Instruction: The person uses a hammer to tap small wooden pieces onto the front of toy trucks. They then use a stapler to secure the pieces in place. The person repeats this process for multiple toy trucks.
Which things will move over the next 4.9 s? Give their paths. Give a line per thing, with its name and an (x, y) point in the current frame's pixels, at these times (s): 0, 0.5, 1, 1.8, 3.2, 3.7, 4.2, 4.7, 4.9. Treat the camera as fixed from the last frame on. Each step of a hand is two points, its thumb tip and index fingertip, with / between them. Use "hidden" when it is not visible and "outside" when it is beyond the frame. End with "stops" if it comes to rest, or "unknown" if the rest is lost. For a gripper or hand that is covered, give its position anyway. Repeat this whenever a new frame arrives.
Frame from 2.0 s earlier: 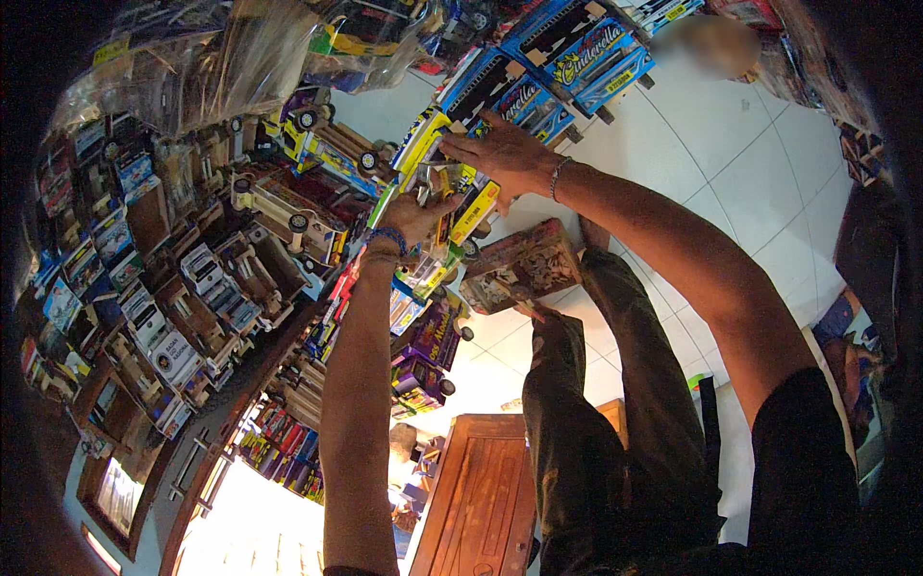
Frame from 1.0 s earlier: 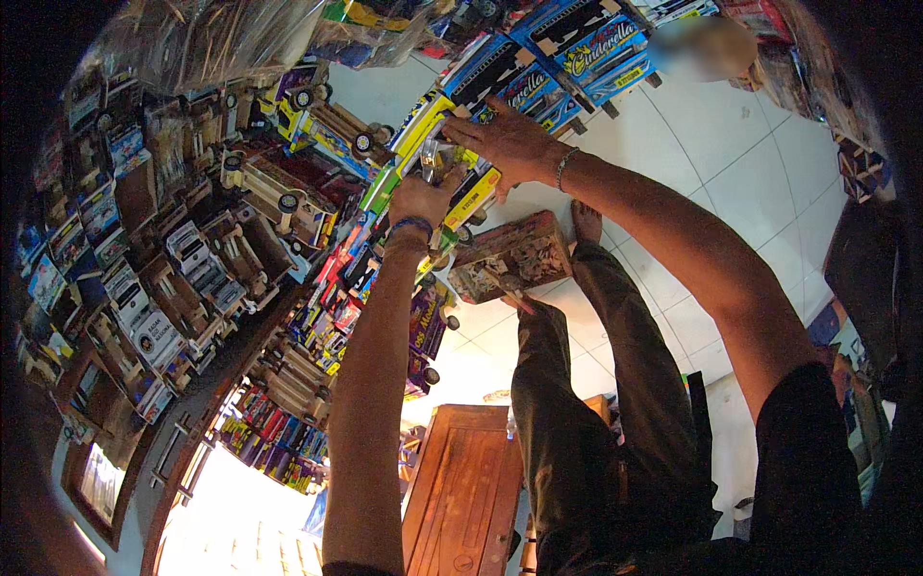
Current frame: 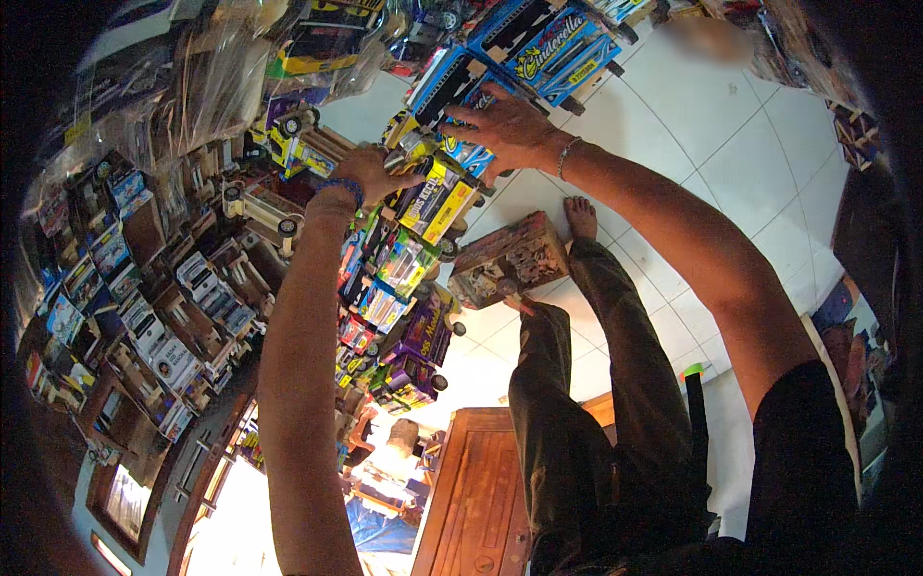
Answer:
metal stapler: (398, 158) (400, 148) (402, 145) (406, 144) (441, 109) (441, 112) (451, 103) stops
left hand: (422, 190)/(382, 169) (416, 187)/(376, 161) (419, 175)/(374, 157) (429, 164)/(379, 164) (468, 130)/(438, 147) (464, 133)/(439, 136) (476, 117)/(428, 138) (490, 105)/(435, 134) (487, 102)/(434, 133)
right hand: (497, 181)/(443, 130) (495, 183)/(442, 132) (495, 182)/(442, 132) (495, 179)/(444, 132) (541, 141)/(475, 65) stops

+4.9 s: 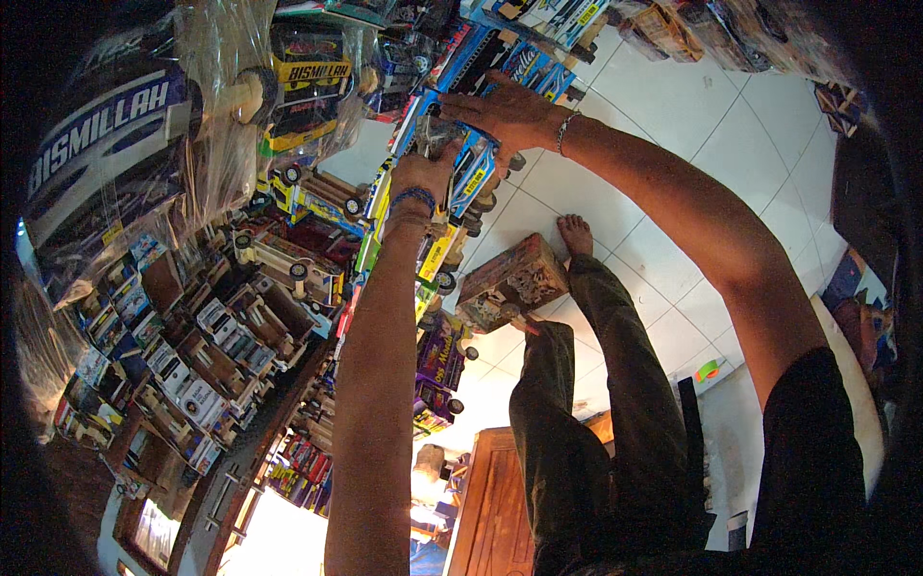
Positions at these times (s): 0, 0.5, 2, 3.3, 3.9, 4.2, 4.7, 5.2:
metal stapler: (434, 141) (415, 181) (481, 97) (498, 75) (498, 74) (502, 68) (502, 68) (509, 72)
left hand: (462, 142)/(420, 175) (446, 185)/(419, 192) (521, 114)/(484, 120) (536, 100)/(481, 92) (535, 92)/(480, 85) (540, 80)/(496, 89) (538, 71)/(503, 91) (534, 74)/(503, 106)
right hand: (515, 176)/(445, 111) (487, 211)/(467, 148) (572, 114)/(516, 31) (566, 103)/(508, 41) (566, 102)/(508, 41) (564, 103)/(506, 42) (564, 101)/(507, 40) (569, 106)/(511, 41)

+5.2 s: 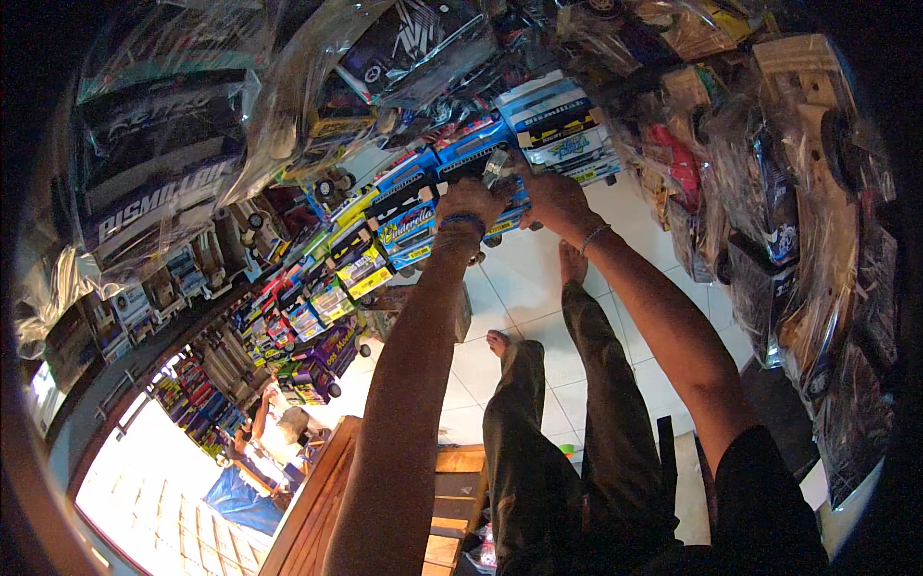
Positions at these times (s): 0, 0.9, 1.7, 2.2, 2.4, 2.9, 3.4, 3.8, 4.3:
metal stapler: (499, 174) (421, 213) (423, 189) (429, 185) (431, 185) (427, 186) (426, 183) (398, 178) (473, 166)
left hand: (515, 190)/(479, 196) (423, 243)/(398, 214) (414, 217)/(396, 185) (413, 210)/(401, 177) (415, 211)/(405, 177) (421, 209)/(403, 181) (431, 209)/(397, 183) (406, 202)/(380, 188) (490, 190)/(449, 166)
right hand: (528, 225)/(518, 150) (497, 246)/(465, 183) (492, 245)/(457, 195) (490, 242)/(457, 195) (491, 240)/(459, 195) (481, 227)/(457, 196) (476, 214)/(457, 192) (488, 241)/(470, 181) (563, 214)/(540, 145)

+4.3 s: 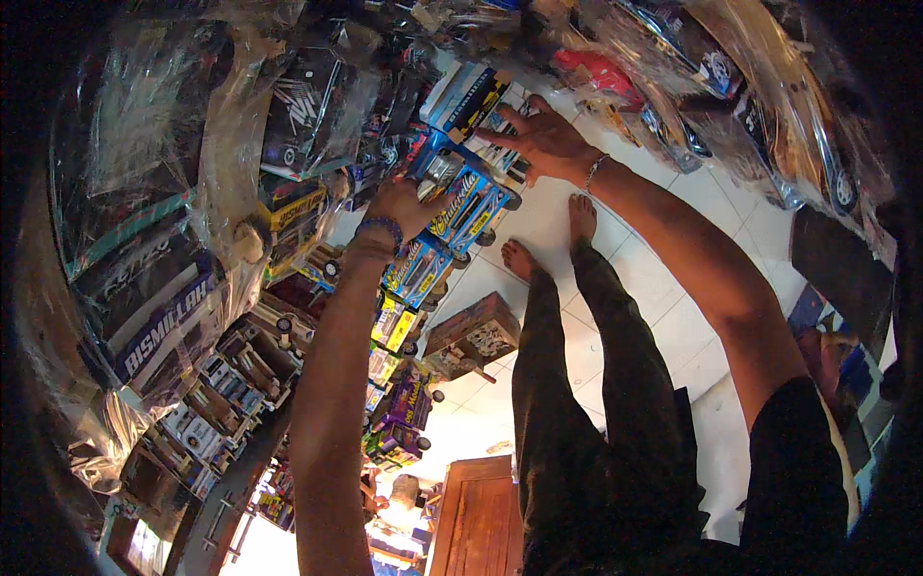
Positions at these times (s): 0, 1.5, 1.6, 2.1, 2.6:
metal stapler: (430, 184) (441, 168) (441, 166) (445, 160) (452, 157)
left hand: (454, 197)/(412, 196) (453, 188)/(418, 172) (452, 186)/(419, 169) (455, 179)/(417, 171) (467, 168)/(422, 176)
right hand: (534, 182)/(475, 134) (522, 167)/(473, 136) stops

